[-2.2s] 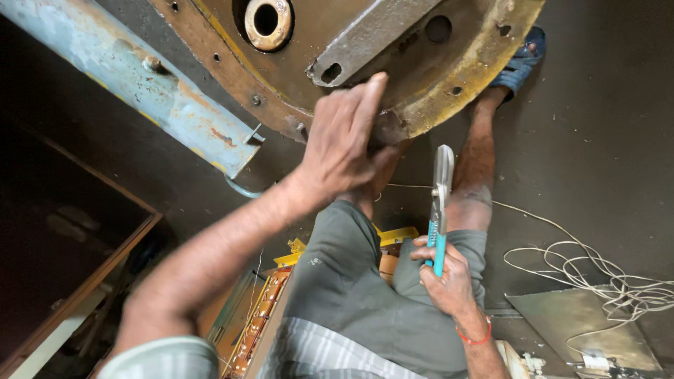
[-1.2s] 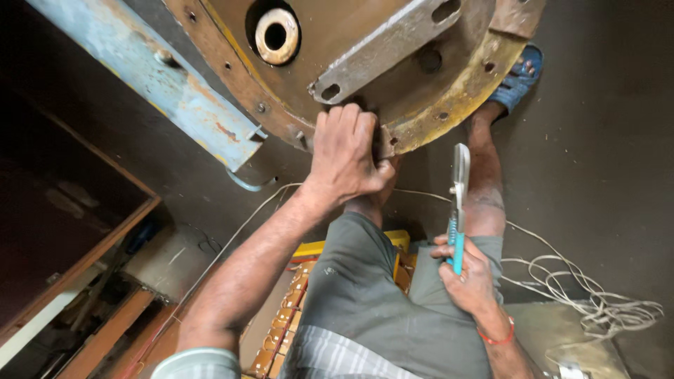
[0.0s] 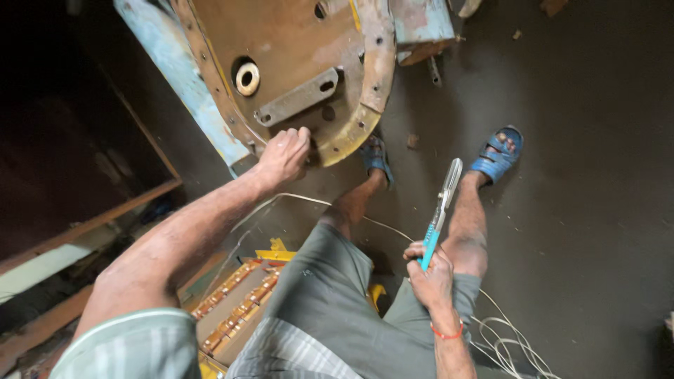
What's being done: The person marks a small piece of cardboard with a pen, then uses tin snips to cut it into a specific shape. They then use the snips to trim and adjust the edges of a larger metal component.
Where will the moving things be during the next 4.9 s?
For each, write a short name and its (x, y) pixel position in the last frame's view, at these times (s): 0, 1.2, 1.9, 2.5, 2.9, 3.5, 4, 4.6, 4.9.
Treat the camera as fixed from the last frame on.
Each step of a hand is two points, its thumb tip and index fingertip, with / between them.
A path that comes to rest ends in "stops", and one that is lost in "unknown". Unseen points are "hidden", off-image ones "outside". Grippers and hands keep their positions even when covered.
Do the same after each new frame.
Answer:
tin snips with teal handles: (441, 213) (418, 195) (422, 192) (418, 195) (416, 199) (417, 199) (410, 202) stops
left hand: (301, 164)/(301, 142) (306, 149)/(304, 126) (305, 155)/(305, 127) (304, 150)/(306, 133) (304, 151)/(298, 141) (311, 155)/(304, 137) (306, 155)/(305, 136) (298, 147)/(295, 143) (295, 154)/(295, 143)
right hand: (416, 263)/(410, 257) (376, 222)/(376, 214) (389, 229)/(388, 221) (390, 234)/(388, 228) (386, 237)/(387, 231) (387, 240)/(387, 236) (382, 243)/(382, 238) stops

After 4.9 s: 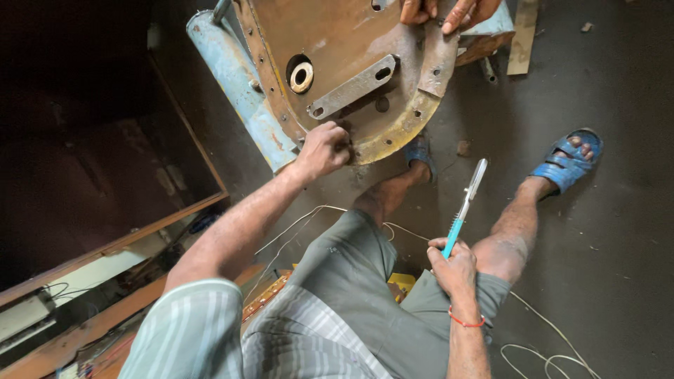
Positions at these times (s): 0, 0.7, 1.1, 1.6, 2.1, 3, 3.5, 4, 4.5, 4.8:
tin snips with teal handles: (464, 207) (457, 209) (456, 214) (463, 213) (459, 213) (446, 224) (432, 254) (411, 249) (405, 255) (410, 254)
left hand: (346, 151)/(346, 141) (350, 160)/(346, 148) (349, 157)/(346, 146) (341, 155)/(336, 150) (339, 162)/(329, 150) (349, 178)/(331, 143) (354, 181)/(343, 154) (355, 180)/(340, 154) (358, 182)/(337, 161) (362, 183)/(349, 158)
right hand: (433, 249)/(433, 245) (428, 251)/(429, 248) (427, 256)/(428, 254) (431, 255)/(430, 252) (430, 258)/(431, 254) (427, 274)/(420, 267) (406, 296)/(397, 281) (388, 296)/(379, 274) (376, 303)/(370, 279) (380, 302)/(376, 277)

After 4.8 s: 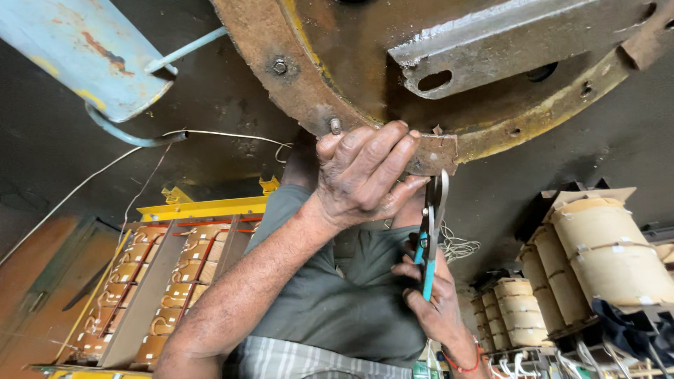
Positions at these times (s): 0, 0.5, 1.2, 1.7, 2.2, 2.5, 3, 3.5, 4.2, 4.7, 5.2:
tin snips with teal handles: (433, 232) (442, 230) (444, 232) (446, 225) (455, 217) (462, 218) (481, 201) (497, 208) (503, 174) (542, 170) (518, 173)
left hand: (423, 175)/(411, 136) (427, 187)/(422, 135) (408, 206)/(385, 167) (424, 169)/(419, 184) (430, 173)/(426, 187) (434, 173)/(429, 190) (433, 171)/(431, 188) (423, 165)/(429, 173) (429, 154)/(427, 156) (442, 158)/(447, 156) (425, 164)/(429, 158)
right hand: (412, 296)/(398, 270) (421, 309)/(403, 274) (420, 312)/(403, 282) (430, 308)/(413, 281) (436, 296)/(424, 277) (447, 295)/(435, 273) (458, 289)/(448, 282) (516, 289)/(500, 276) (547, 256)/(534, 237) (582, 277)/(559, 272) (585, 240)/(551, 232)

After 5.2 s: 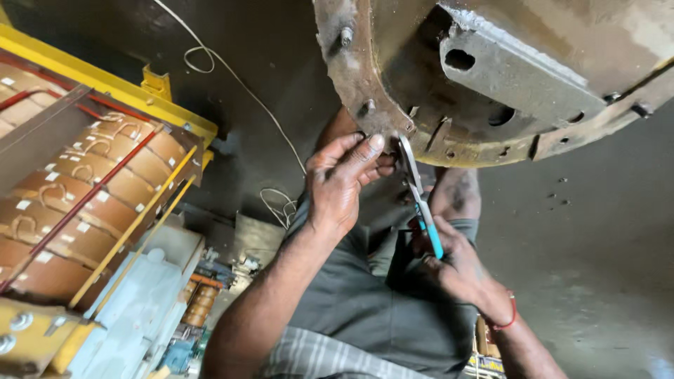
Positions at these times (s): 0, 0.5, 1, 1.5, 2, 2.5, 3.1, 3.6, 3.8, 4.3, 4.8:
tin snips with teal handles: (419, 196) (428, 197) (429, 199) (428, 195) (447, 192) (470, 184) (457, 182) (450, 225) (422, 220) (345, 214) (317, 175)
small brown gasket scrap: hidden hidden hidden hidden hidden hidden hidden hidden hidden (388, 110) (374, 118)
left hand: (374, 144)/(378, 142) (380, 148)/(383, 144) (382, 150)/(384, 148) (380, 148)/(381, 146) (384, 154)/(381, 145) (385, 156)/(381, 150) (380, 153)/(372, 150) (365, 134)/(345, 123) (374, 134)/(351, 124) (380, 117)/(358, 108) (370, 122)/(368, 112)
right hand: (433, 264)/(417, 249) (440, 274)/(424, 257) (444, 276)/(425, 253) (448, 270)/(441, 266) (490, 255)/(493, 250) (544, 248)/(540, 240) (520, 211)/(536, 216) (481, 289)/(474, 281) (436, 289)/(428, 278) (337, 280)/(324, 256) (299, 243)/(296, 246)

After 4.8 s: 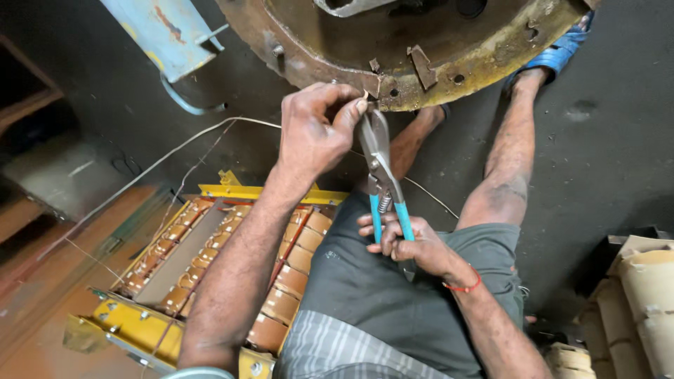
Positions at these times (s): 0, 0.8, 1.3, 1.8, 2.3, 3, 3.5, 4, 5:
tin snips with teal handles: (383, 179) (374, 167) (367, 164) (369, 176) (490, 199) (457, 151) (469, 129) (489, 145) (504, 137)
small brown gasket scrap: (364, 97) (363, 94) (357, 91) (350, 122) hidden hidden hidden hidden hidden
left hand: (361, 102)/(356, 96) (357, 97)/(353, 99) (355, 96)/(348, 97) (350, 126)/(339, 129) (458, 202)/(477, 136) outside/(574, 0) outside outside (549, 5)/outside
right hand: (392, 248)/(392, 252) (391, 236)/(380, 237) (382, 237)/(367, 236) (371, 239)/(371, 237) (436, 245)/(438, 232) (408, 224)/(402, 196) (413, 202)/(413, 175) (440, 220)/(438, 197) (462, 222)/(452, 210)

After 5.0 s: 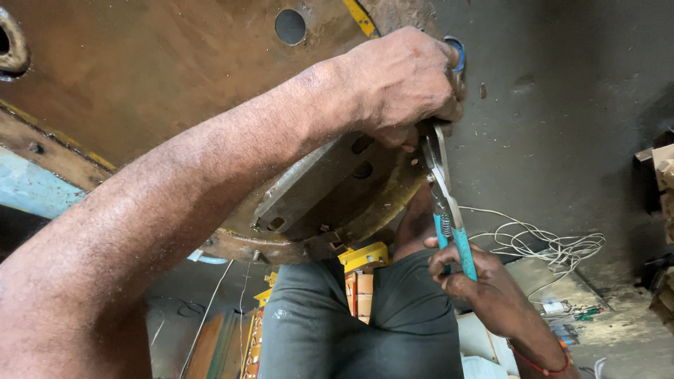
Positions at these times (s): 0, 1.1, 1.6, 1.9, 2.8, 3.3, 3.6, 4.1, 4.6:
tin snips with teal handles: (444, 200) (409, 213) (411, 209) (412, 207) (404, 208) (453, 209) (458, 189) (469, 158) (447, 156)
left hand: (405, 133)/(425, 115) (415, 138)/(455, 112) (416, 138)/(457, 109) (419, 137)/(454, 112) (411, 143)/(448, 110) (422, 142)/(430, 118) (417, 162)/(422, 131) (400, 144)/(423, 114) (402, 152)/(417, 117)
right hand: (451, 286)/(440, 277) (377, 295)/(375, 298) (370, 288)/(367, 282) (372, 287)/(369, 280) (377, 283)/(370, 282) (488, 289)/(474, 279) (548, 251)/(518, 244) (557, 180)/(547, 197) (511, 170)/(507, 181)

